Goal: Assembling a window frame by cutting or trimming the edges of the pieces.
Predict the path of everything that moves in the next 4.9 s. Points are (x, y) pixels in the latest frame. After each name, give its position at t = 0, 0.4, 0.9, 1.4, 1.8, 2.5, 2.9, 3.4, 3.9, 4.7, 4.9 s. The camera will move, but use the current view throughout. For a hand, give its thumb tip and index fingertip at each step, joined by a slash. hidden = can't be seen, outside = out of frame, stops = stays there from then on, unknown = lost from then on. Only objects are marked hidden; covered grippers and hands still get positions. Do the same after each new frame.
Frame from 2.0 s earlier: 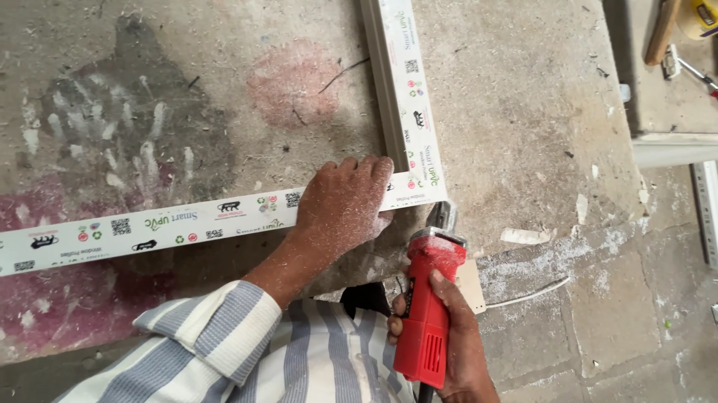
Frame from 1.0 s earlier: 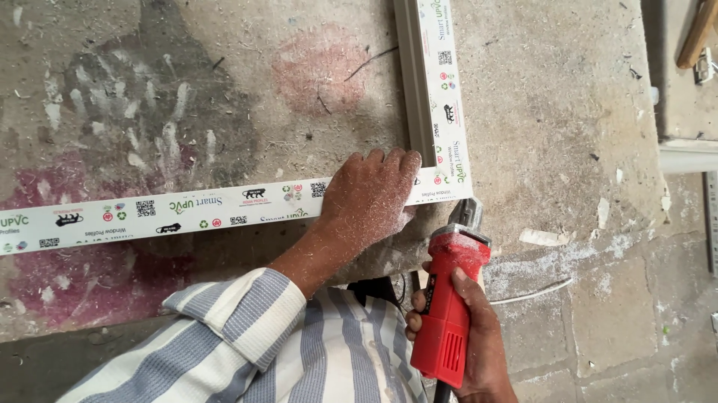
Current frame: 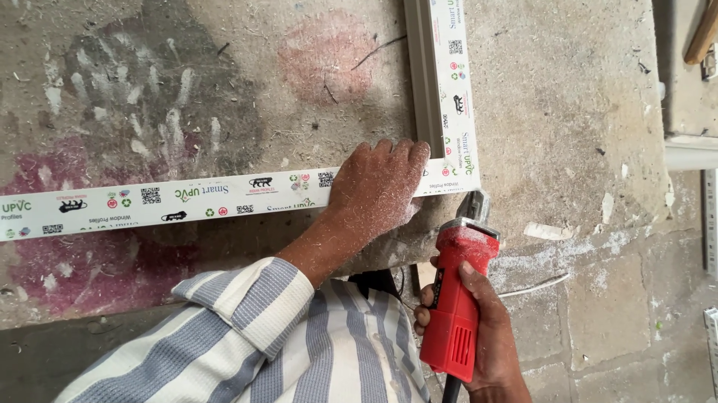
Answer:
left hand: (407, 203)/(411, 155) (408, 204)/(411, 153) (408, 203)/(411, 152) (408, 200)/(413, 153) (409, 200)/(414, 153) (408, 199)/(413, 151) (412, 199)/(414, 152) (410, 199)/(414, 150) (412, 200)/(415, 142) (409, 185)/(416, 143) (410, 187)/(415, 146)

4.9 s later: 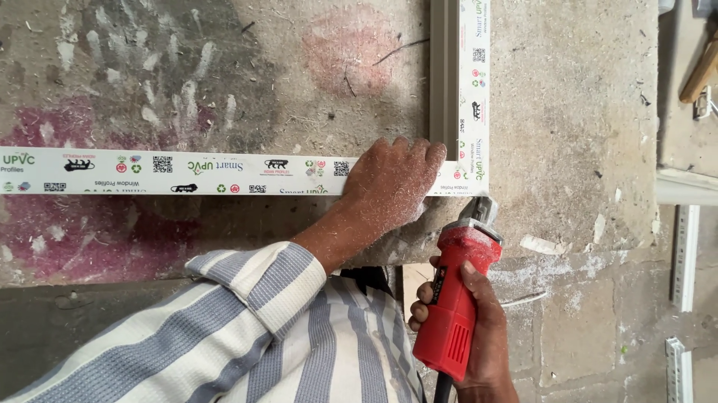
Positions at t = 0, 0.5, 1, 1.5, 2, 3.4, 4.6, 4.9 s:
red electric corner trimming tool: (458, 289) (455, 287) (453, 281) (442, 272) (431, 267) (433, 266) (436, 263) (439, 264)
white uPVC window frame: (315, 175) (317, 174) (321, 168) (320, 167) (318, 165) (324, 160) stops
left hand: (417, 195)/(427, 155) (418, 196)/(431, 149) (426, 200)/(433, 149) (430, 199)/(434, 144) (427, 192)/(431, 143) (429, 189)/(432, 143) stops
right hand: (471, 266)/(435, 261) (470, 262)/(434, 257) (469, 259)/(436, 252) (450, 257)/(427, 257) (437, 258)/(416, 256) (448, 252)/(423, 245) (455, 248)/(422, 232) (461, 249)/(429, 234)

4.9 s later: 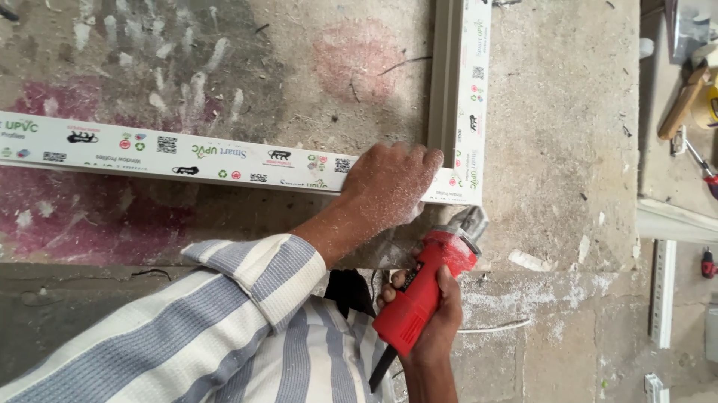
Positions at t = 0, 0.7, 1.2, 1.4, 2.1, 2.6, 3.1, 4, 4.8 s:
left hand: (420, 204)/(425, 161) (422, 193)/(446, 144) (423, 188)/(438, 154) (422, 187)/(437, 152) (419, 189)/(432, 157) (417, 193)/(428, 160) (415, 196)/(432, 158) (416, 193)/(431, 157) (417, 188)/(431, 157)
right hand: (447, 268)/(416, 252) (447, 277)/(418, 275) (448, 272)/(416, 261) (448, 272)/(415, 258) (448, 270)/(415, 257) (452, 271)/(415, 258) (453, 271)/(416, 259) (450, 273)/(419, 267) (436, 267)/(413, 270)

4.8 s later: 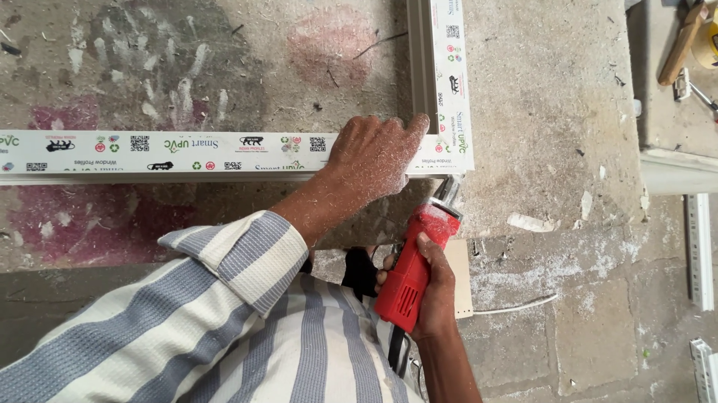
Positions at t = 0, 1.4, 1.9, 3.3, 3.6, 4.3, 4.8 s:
red electric corner trimming tool: (416, 257) (508, 217) (523, 193) (484, 172) (481, 172) (472, 176) (479, 169)
white uPVC window frame: (291, 151) (304, 145) (300, 139) (286, 128) stops
left hand: (401, 160)/(411, 126) (405, 161)/(410, 131) (401, 160)/(411, 127) (391, 159)/(402, 118) stops
right hand: (426, 237)/(405, 244) (497, 249)/(534, 211) (512, 228)/(544, 188) (484, 209)/(502, 177) (481, 209)/(502, 183) (476, 213)/(494, 179) (481, 206)/(498, 182)

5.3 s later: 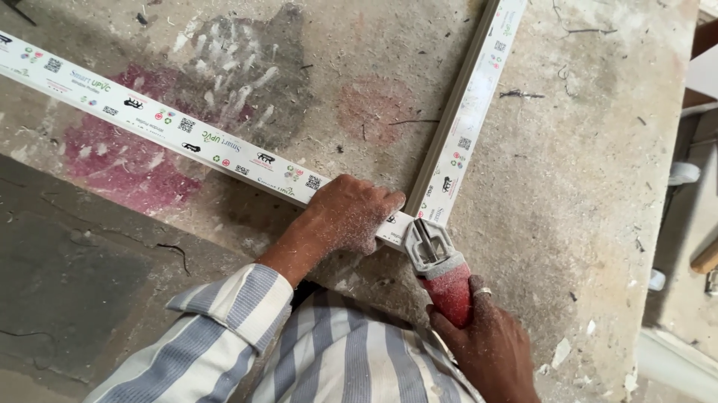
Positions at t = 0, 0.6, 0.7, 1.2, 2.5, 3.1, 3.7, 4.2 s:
red electric corner trimming tool: (442, 278) (442, 275) (443, 276) (444, 275) (365, 211) (344, 161) (346, 160) (353, 155)
white uPVC window frame: (292, 179) (288, 176) (291, 175) (292, 174) (291, 200) stops
left hand: (366, 238)/(387, 202) (365, 241)/(388, 202) (365, 240)/(389, 200) (366, 236)/(386, 201) (364, 251)/(381, 208) (307, 151)/(338, 148) (316, 150)/(339, 147) (320, 149)/(339, 141)
right hand: (430, 310)/(459, 297) (432, 311)/(460, 299) (433, 310)/(461, 298) (433, 312)/(463, 294) (272, 287)/(357, 277) outside outside outside

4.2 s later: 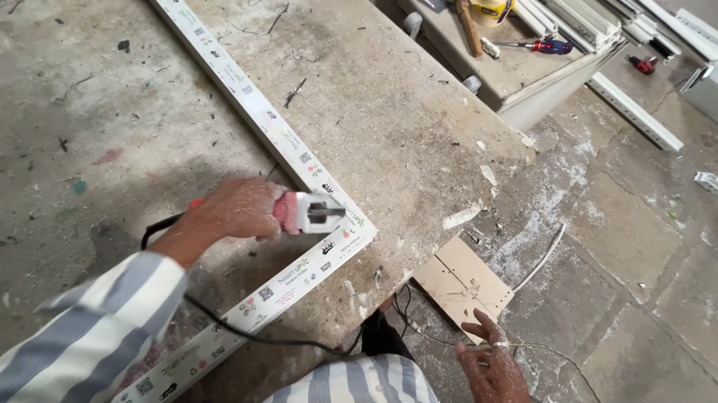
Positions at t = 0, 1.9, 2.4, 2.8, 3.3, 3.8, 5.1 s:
red electric corner trimming tool: (280, 213) hidden (432, 337) outside outside outside outside
white uPVC window frame: (294, 278) (384, 103) (334, 230) (285, 275) (271, 311) (264, 323) (264, 325)
left hand: (261, 236)/(261, 218) (323, 229)/(290, 192) outside outside outside outside outside

